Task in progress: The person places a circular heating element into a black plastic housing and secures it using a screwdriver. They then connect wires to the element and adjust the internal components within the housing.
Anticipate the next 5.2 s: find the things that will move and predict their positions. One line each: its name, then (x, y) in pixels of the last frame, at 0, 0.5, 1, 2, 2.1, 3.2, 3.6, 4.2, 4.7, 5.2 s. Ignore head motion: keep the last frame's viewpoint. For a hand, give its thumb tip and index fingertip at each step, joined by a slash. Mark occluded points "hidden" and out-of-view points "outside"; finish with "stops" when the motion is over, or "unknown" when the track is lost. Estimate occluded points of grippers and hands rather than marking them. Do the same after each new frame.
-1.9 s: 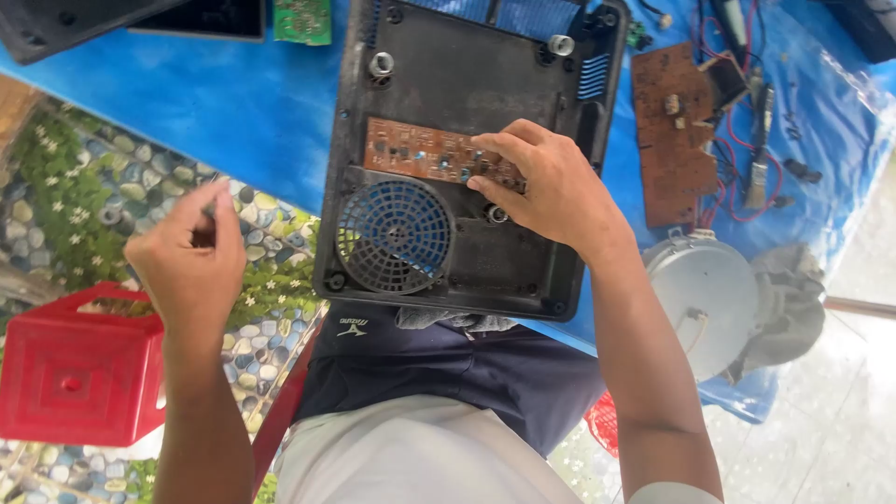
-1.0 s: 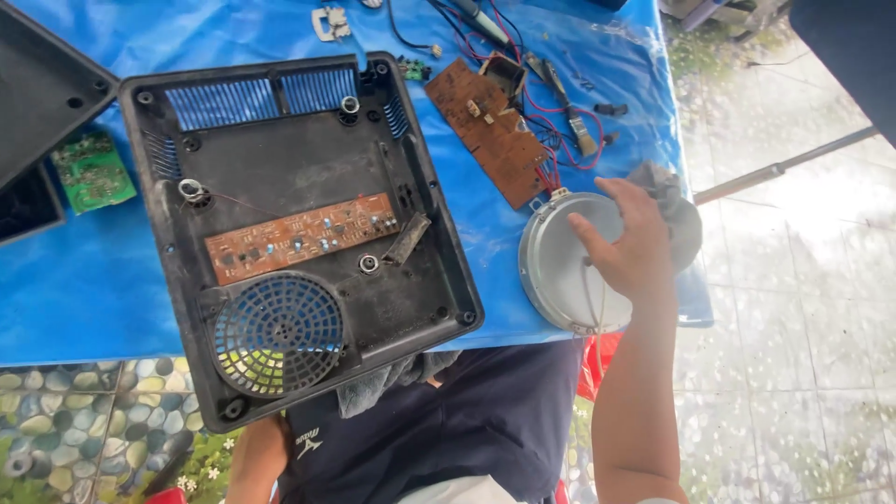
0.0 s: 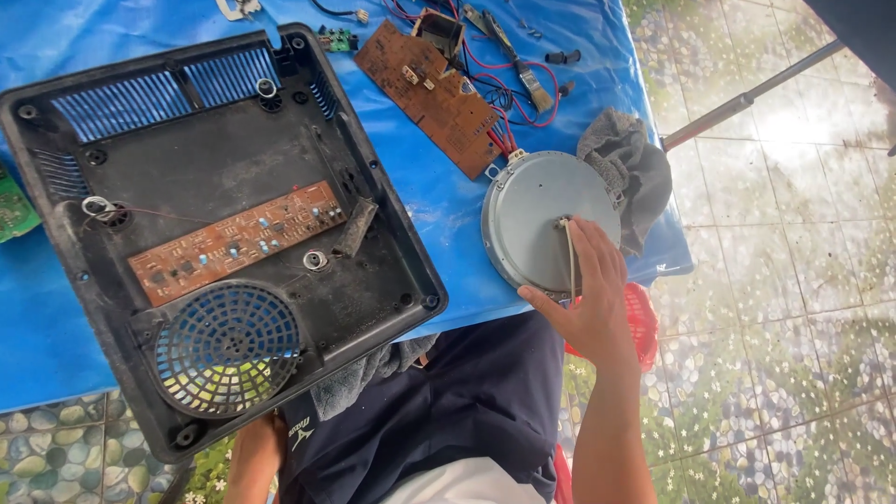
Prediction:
round metal heating element: (550, 224) (549, 220) (554, 220) (569, 231) (569, 234) (548, 324) (512, 243) (426, 112) (387, 1) (339, 20)
left hand: (257, 416)/(258, 403) (255, 434)/(255, 414) (324, 425)/(312, 403) (352, 448)/(341, 419) (352, 451)/(350, 423) (587, 426)/(552, 376) (369, 356)/(389, 352) (381, 419)/(355, 436) (289, 255)/(225, 206) (164, 132)/(137, 145)
right hand: (518, 289)/(570, 222) (557, 274)/(619, 215) (587, 225)/(634, 203) (629, 208)/(645, 208) (632, 214)/(646, 219) (645, 342)/(646, 300) (620, 276)/(626, 221) (559, 138)/(547, 137) (497, 39)/(494, 1) (418, 52)/(419, 20)

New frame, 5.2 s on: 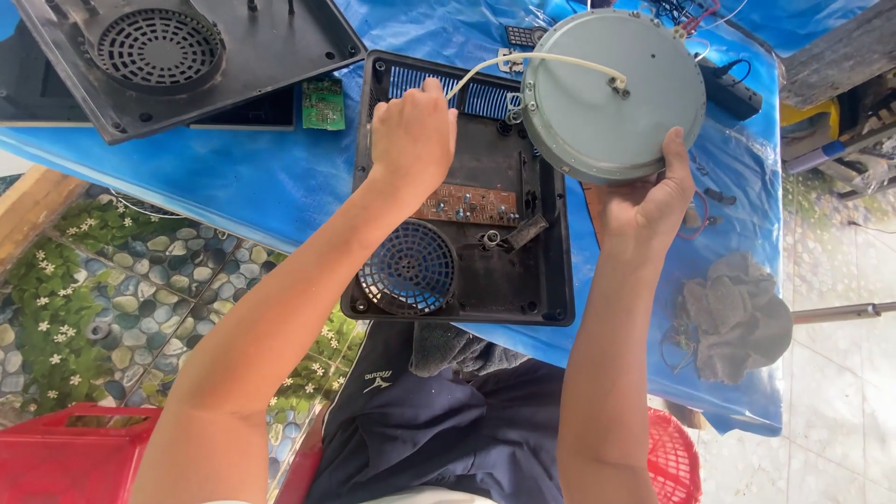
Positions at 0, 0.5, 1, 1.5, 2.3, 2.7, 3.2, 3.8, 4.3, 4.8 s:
round metal heating element: (613, 95) (594, 99) (559, 116) (547, 117) (584, 120) (579, 115) (523, 128) (502, 135) (476, 147) (462, 162)
left hand: (456, 112)/(436, 111) (488, 30)/(504, 97) (545, 74)/(473, 104) (547, 78)/(466, 106) (576, 110)/(528, 92) (547, 124)/(546, 57) (497, 147)/(495, 99) (466, 130)/(430, 118) (408, 97)/(415, 114) (403, 64)/(403, 98)
right hand: (675, 130)/(666, 117) (654, 136)/(648, 122) (606, 162)/(617, 145) (605, 171)/(593, 162) (574, 147)/(645, 138) (549, 152)/(645, 162) (503, 163)/(588, 166) (490, 159)/(559, 163) (469, 174)/(517, 180) (448, 210)/(475, 194)

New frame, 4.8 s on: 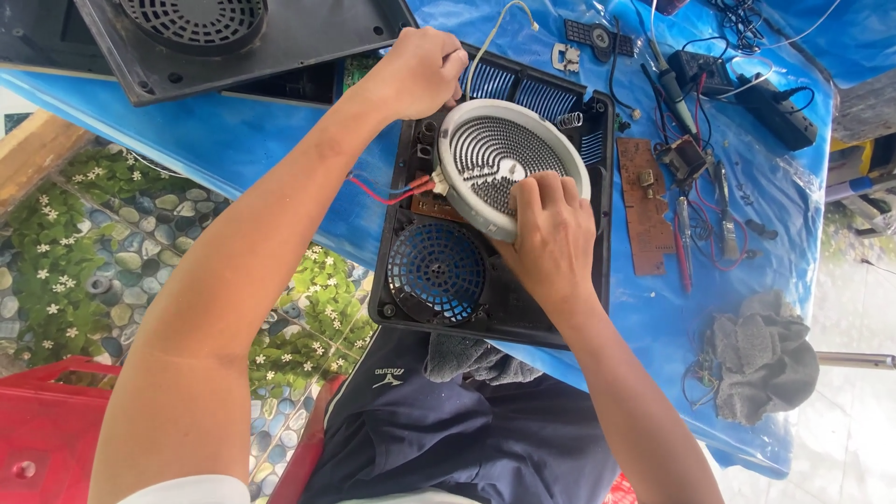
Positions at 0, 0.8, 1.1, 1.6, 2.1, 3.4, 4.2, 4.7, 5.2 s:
round metal heating element: (512, 168) (508, 174) (506, 173) (518, 171) (522, 200) (502, 182) stops
left hand: (459, 51)/(454, 88) (414, 123)/(402, 164) (415, 176)/(414, 183) (436, 228)/(428, 225) (411, 206)/(399, 200) (393, 201)/(389, 203) (404, 238)/(431, 160) (402, 243)/(434, 163) (410, 238)/(437, 162)
right hand: (488, 216)/(523, 206) (544, 181)/(588, 156) (567, 172)/(585, 167) (584, 150)/(585, 139) (562, 125)/(554, 107) (505, 105)/(491, 93) (570, 131)/(583, 100) (571, 115)/(587, 87) (543, 161)/(561, 144)

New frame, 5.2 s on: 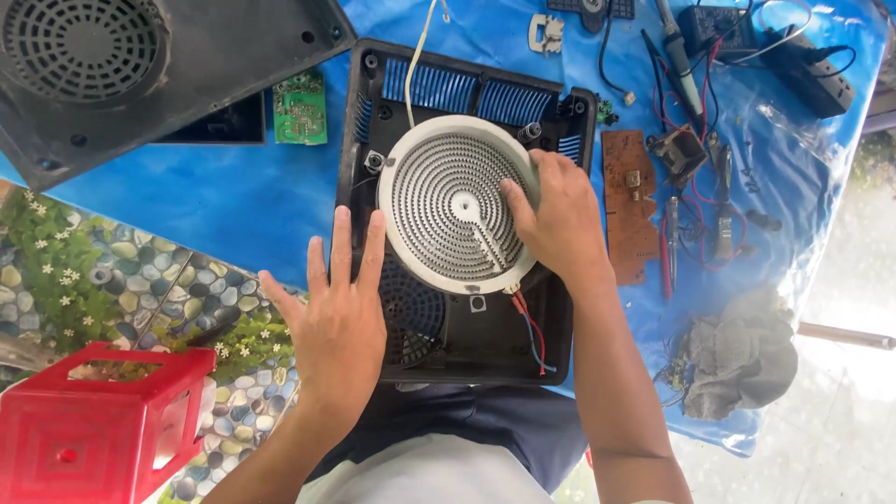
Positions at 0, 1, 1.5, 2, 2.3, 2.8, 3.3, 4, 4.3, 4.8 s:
round metal heating element: (463, 206) (466, 194) (467, 191) (469, 192) (469, 191) (469, 192) (484, 195) (479, 190) stops
crumpled grey cloth: (739, 356) (739, 356) (739, 356) (739, 356) (739, 356) (739, 356) (739, 356) (769, 347) (794, 345) (745, 348)
small black plastic peg: (773, 224) (773, 224) (773, 224) (773, 224) (773, 224) (773, 224) (773, 224) (773, 224) (773, 224) (748, 208)
left hand: (361, 287)/(377, 215) (380, 282)/(375, 224) (387, 281)/(382, 223) (399, 282)/(383, 223) (401, 285)/(383, 223) (408, 287)/(389, 223) (478, 288)/(465, 222) (480, 289)/(454, 228) stops
right hand: (507, 185)/(529, 158) (529, 149)/(533, 132) (529, 146)/(532, 130) (533, 158)/(556, 124) (533, 158)/(545, 124) (524, 150)/(538, 119) (650, 200)/(671, 170) (725, 353)/(730, 341) (746, 328)/(753, 316) (738, 215)/(749, 197)

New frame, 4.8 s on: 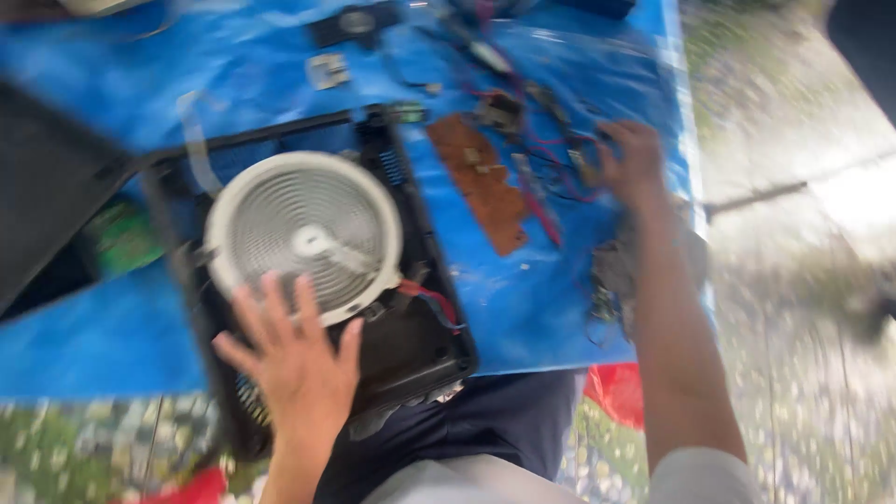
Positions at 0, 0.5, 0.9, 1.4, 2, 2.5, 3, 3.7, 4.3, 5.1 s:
small black plastic peg: (605, 133) (615, 117) (479, 161) (187, 255) (198, 269) (198, 271) (199, 274) (203, 264) hidden hidden
left hand: (359, 319)/(302, 279) (353, 324)/(293, 284) (359, 324)/(303, 282) (361, 319)/(311, 282) (360, 320)/(311, 283) (361, 320)/(312, 284) (360, 319)/(311, 284) (360, 318)/(312, 283) (357, 320)/(308, 286) (360, 322)/(310, 297)
right hand: (596, 143)/(598, 124) (612, 121)/(618, 109) (398, 123)/(378, 114) (188, 263)/(160, 265) (200, 269)/(182, 270) (199, 264)/(185, 264) (200, 270)/(187, 269) (198, 272)/(203, 260) (217, 258)/(229, 247) (220, 260)/(218, 234)

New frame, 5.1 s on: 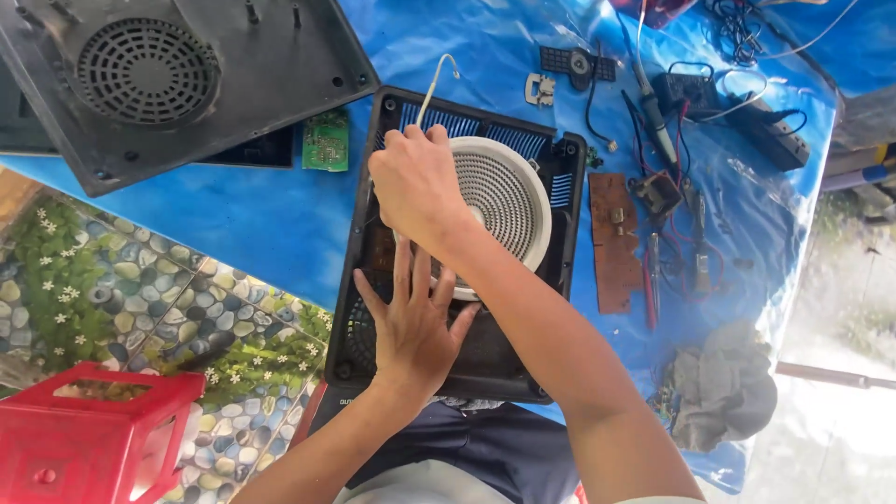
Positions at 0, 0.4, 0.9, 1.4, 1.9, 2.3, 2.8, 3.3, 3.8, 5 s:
small black plastic peg: (742, 263) (742, 263) (742, 263) (745, 268) (745, 227) (557, 168) (530, 165) stops
right hand: (377, 192)/(386, 169) (361, 210)/(378, 164) (738, 272)/(751, 264) (747, 272)/(752, 266) (739, 230)/(757, 224) (570, 178)/(579, 165) (547, 165)/(541, 158) (546, 164)/(540, 163) (539, 164)/(541, 166) (536, 172)/(535, 162)

